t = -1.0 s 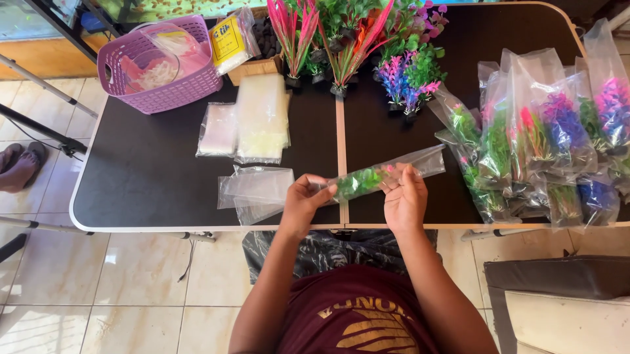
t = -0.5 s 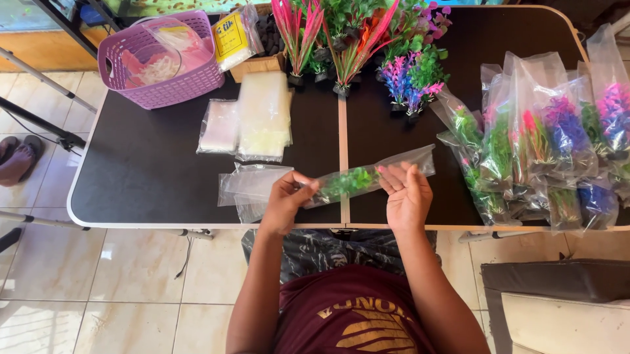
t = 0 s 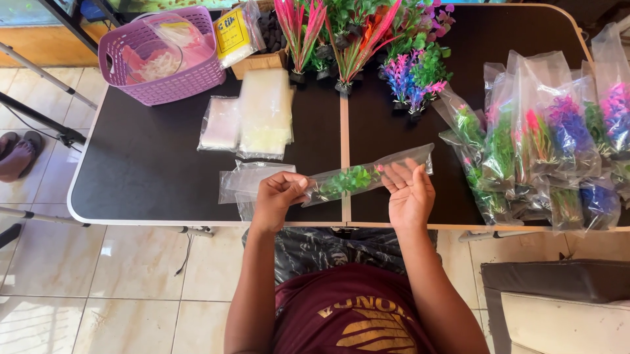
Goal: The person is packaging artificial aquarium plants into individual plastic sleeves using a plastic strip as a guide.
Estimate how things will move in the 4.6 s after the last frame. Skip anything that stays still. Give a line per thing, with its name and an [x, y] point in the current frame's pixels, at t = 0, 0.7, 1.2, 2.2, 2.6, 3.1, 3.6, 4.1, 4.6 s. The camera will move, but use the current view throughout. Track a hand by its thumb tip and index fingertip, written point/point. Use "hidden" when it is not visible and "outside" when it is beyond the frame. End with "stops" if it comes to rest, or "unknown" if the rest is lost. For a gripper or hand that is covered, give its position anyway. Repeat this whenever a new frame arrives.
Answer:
green plant in clear plastic sleeve: [362, 177] [348, 140] [349, 139] [602, 111] [599, 105] stops
long empty clear plastic sleeve: [256, 182] [256, 182] [256, 182] [256, 182] [256, 182] [256, 182] [256, 182] [256, 182] [265, 173]
left hand: [308, 179]/[306, 180] [348, 187]/[336, 184] [358, 193]/[345, 182] [329, 178]/[328, 174] [332, 177]/[330, 174] [333, 178]/[331, 173] [333, 178]/[330, 173] [316, 185]/[307, 176] [293, 183]/[297, 180]
right hand: [423, 168]/[409, 159] [360, 187]/[369, 161] [366, 186]/[380, 165] [623, 146]/outside [614, 146]/outside [383, 177]/[384, 174] [399, 173]/[395, 171] stops

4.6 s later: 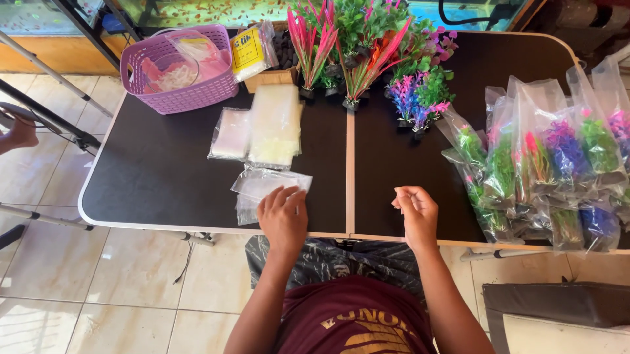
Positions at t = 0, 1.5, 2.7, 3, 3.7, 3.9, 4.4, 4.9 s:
long empty clear plastic sleeve: [273, 185] [335, 182] [369, 161] [351, 157] [340, 160] [336, 165] stops
left hand: [300, 196]/[304, 194] [369, 204]/[364, 202] [368, 208]/[363, 207] [362, 203]/[358, 200] [357, 202]/[360, 203] [362, 206]/[364, 208] [363, 205]/[364, 212] [361, 207]/[368, 206]
right hand: [400, 192]/[396, 189] [376, 199]/[377, 191] [370, 203]/[371, 195] [370, 203]/[374, 189] [366, 204]/[361, 197] [369, 203]/[367, 203] [368, 206]/[369, 190] [370, 204]/[365, 193]

